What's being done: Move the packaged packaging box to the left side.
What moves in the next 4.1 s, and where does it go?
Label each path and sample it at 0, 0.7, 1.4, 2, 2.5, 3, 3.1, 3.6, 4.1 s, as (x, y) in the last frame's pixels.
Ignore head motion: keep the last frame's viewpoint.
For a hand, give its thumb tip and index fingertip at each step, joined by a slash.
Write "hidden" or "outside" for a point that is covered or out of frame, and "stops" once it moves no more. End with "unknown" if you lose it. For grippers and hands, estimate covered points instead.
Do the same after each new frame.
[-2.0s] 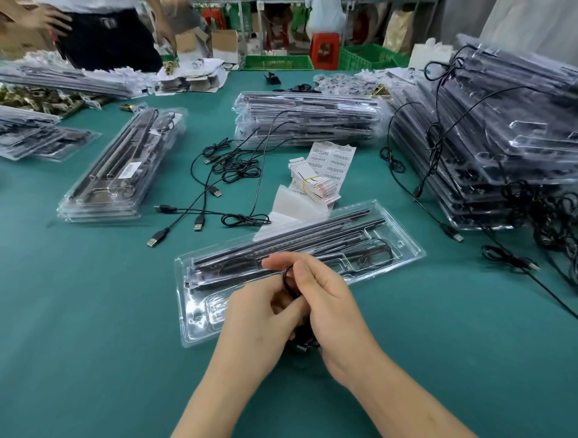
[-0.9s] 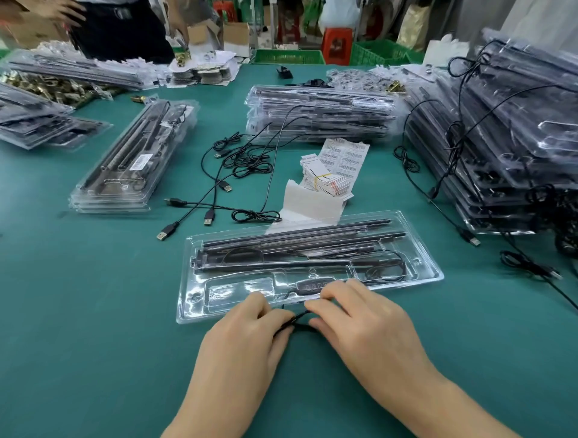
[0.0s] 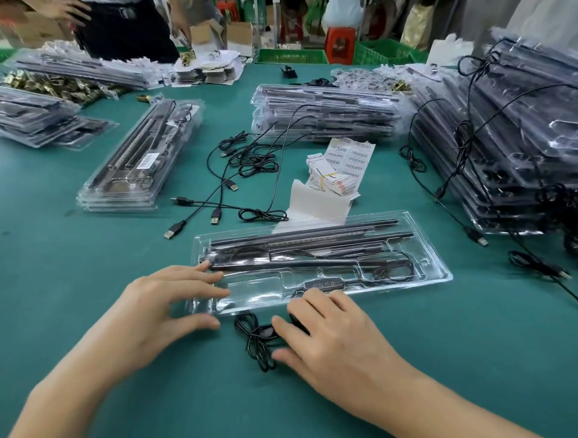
coiled black USB cable: (259, 338) (249, 331) (250, 328) (245, 335) (244, 335) (243, 333) (244, 333) (242, 333) (257, 335)
left hand: (216, 333)/(230, 301) (209, 312)/(222, 309) (188, 316)/(205, 313) (195, 315)/(207, 308) (192, 312)/(202, 307) (192, 315)/(206, 301) (191, 317)/(197, 311) (186, 297)/(188, 306) (194, 301)/(183, 312)
right hand: (279, 338)/(284, 317) (299, 341)/(276, 333) (258, 340)/(266, 336) (274, 339)/(258, 331) (272, 345)/(257, 338) (274, 360)/(256, 343) (273, 362)/(256, 343) (267, 359)/(256, 344) (282, 363)/(261, 333)

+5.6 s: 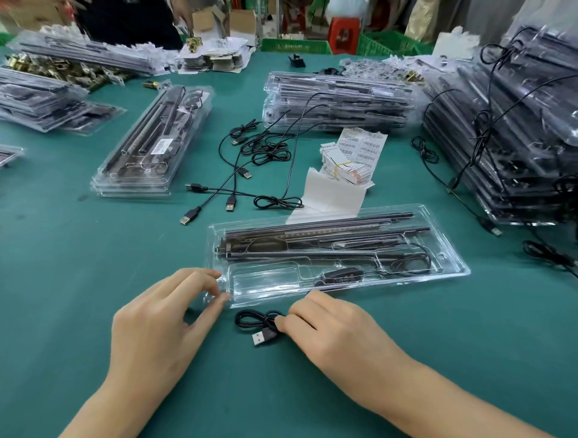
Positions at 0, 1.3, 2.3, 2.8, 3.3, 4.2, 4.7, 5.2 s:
clear blister package with black lamp parts: (332, 253) (325, 245) (320, 242) (320, 243) (322, 244) (322, 244) (320, 247) (330, 260)
coiled black USB cable: (264, 323) (258, 289) (281, 274) (264, 274) (263, 272) (266, 271) (263, 274) (274, 285)
left hand: (224, 291)/(213, 302) (223, 289)/(216, 299) (264, 288)/(267, 279) (247, 319)/(247, 311) (276, 333)/(258, 288) (270, 311)/(264, 280) (238, 303)/(242, 290) (240, 295)/(244, 293)
right hand: (314, 335)/(297, 333) (297, 279)/(287, 294) (312, 286)/(313, 264) (302, 279)/(310, 271) (303, 276)/(306, 268) (303, 275)/(305, 269) (302, 280)/(302, 274) (334, 214)/(332, 207)

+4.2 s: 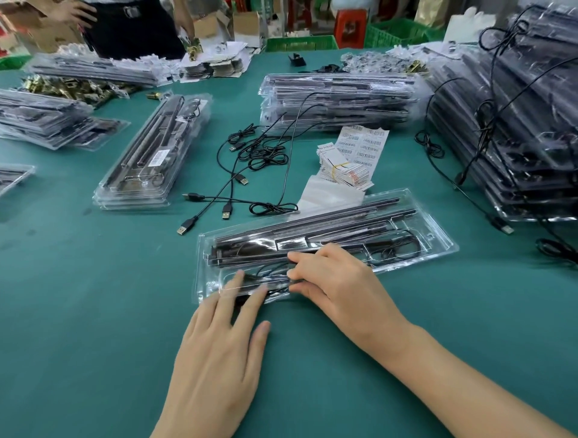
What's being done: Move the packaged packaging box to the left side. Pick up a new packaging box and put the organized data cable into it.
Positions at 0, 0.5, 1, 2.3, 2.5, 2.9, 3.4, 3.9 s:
clear blister package with black lamp parts: (322, 247) (321, 250) (331, 260) stops
coiled black USB cable: (265, 278) (261, 281) (273, 288) stops
small white instruction card: hidden hidden hidden hidden (335, 148) (337, 156) (328, 150) (279, 124)
left hand: (261, 323)/(258, 289) (227, 316)/(232, 302) (228, 308)/(235, 304) (342, 159)/(327, 140) (333, 146)/(332, 131) (337, 145)/(338, 136) (320, 133)/(323, 131) (265, 115)/(270, 101)
right hand: (296, 284)/(298, 278) (295, 289)/(295, 283) (323, 221)/(323, 213) (341, 184)/(345, 169) (333, 173)/(347, 173) (332, 167)/(350, 157) (331, 168)/(345, 168) (331, 166)/(349, 156)

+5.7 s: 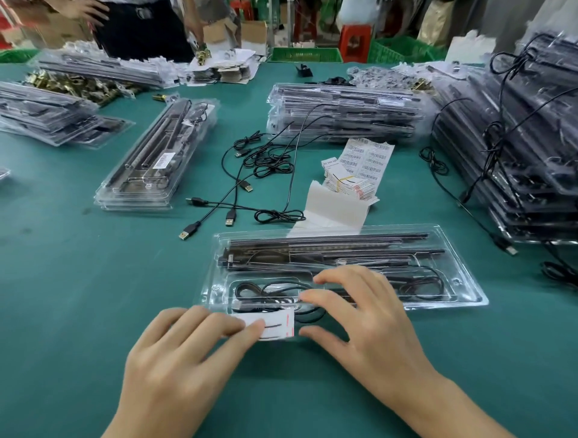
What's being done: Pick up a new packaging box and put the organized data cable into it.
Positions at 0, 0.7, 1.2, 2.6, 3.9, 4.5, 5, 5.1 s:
clear blister package with black lamp parts: (341, 269) (342, 270) (349, 277) (352, 279) stops
coiled black USB cable: (269, 295) (269, 295) (267, 291) (269, 281) stops
small white instruction card: (264, 324) (262, 312) (264, 310) (261, 293) (257, 299) (257, 304) (235, 335) (239, 338)
left hand: (235, 324)/(251, 324) (247, 315)/(253, 320) (246, 309)/(250, 319) (256, 342)/(253, 305) (220, 296)/(234, 287) (226, 298)/(235, 292) (218, 338)/(231, 337) (228, 342)/(237, 342)
right hand: (305, 324)/(308, 296) (313, 321)/(310, 295) (311, 308)/(313, 298) (309, 290)/(320, 303) stops

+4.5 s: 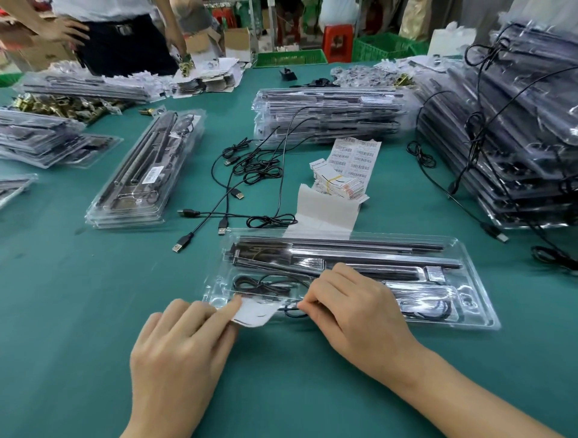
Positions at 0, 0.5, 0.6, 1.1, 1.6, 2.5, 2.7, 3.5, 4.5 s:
coiled black USB cable: (266, 287) (266, 290) (266, 290) (271, 289) (277, 291) (274, 300) (276, 302) (266, 300) (282, 307)
small white instruction card: (253, 312) (232, 345) (236, 347) (241, 318) (232, 301) (258, 286) (264, 286) (264, 286) (269, 288)
left hand: (221, 308)/(230, 301) (214, 349)/(227, 346) (225, 352)/(234, 352) (227, 317)/(238, 307) (214, 303)/(229, 291) (237, 332)/(223, 298) (275, 349)/(253, 292) (222, 321)/(220, 309) (259, 305)/(264, 307)
right hand: (304, 294)/(317, 303) (303, 294)/(314, 302) (304, 294)/(315, 302) (305, 291)/(315, 300) (306, 290)/(315, 301) (304, 293)/(315, 301) (304, 292)/(315, 301) (290, 315)/(284, 288) (306, 306)/(304, 300)

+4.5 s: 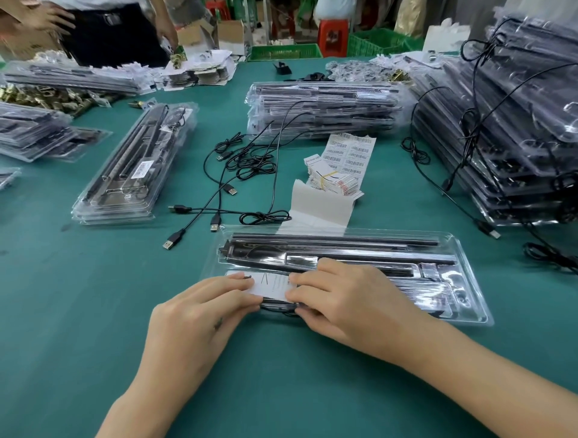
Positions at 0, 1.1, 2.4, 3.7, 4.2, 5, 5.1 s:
clear blister package with black lamp parts: (343, 275) (340, 273) (342, 270) (334, 315) stops
coiled black USB cable: (275, 305) (269, 304) (245, 308) (273, 279) stops
small white instruction card: (262, 285) (263, 287) (252, 290) hidden (281, 275) stops
left hand: (252, 303)/(257, 305) (248, 313)/(256, 315) (217, 294)/(206, 301) (242, 259)/(238, 246) (317, 199)/(326, 198) (305, 246)/(309, 229) (309, 243)/(309, 223)
right hand: (300, 303)/(298, 298) (308, 305)/(302, 309) (304, 299)/(279, 296) (308, 274)/(316, 260) (378, 205)/(366, 208) (312, 241)/(313, 234) (308, 246)/(312, 231)

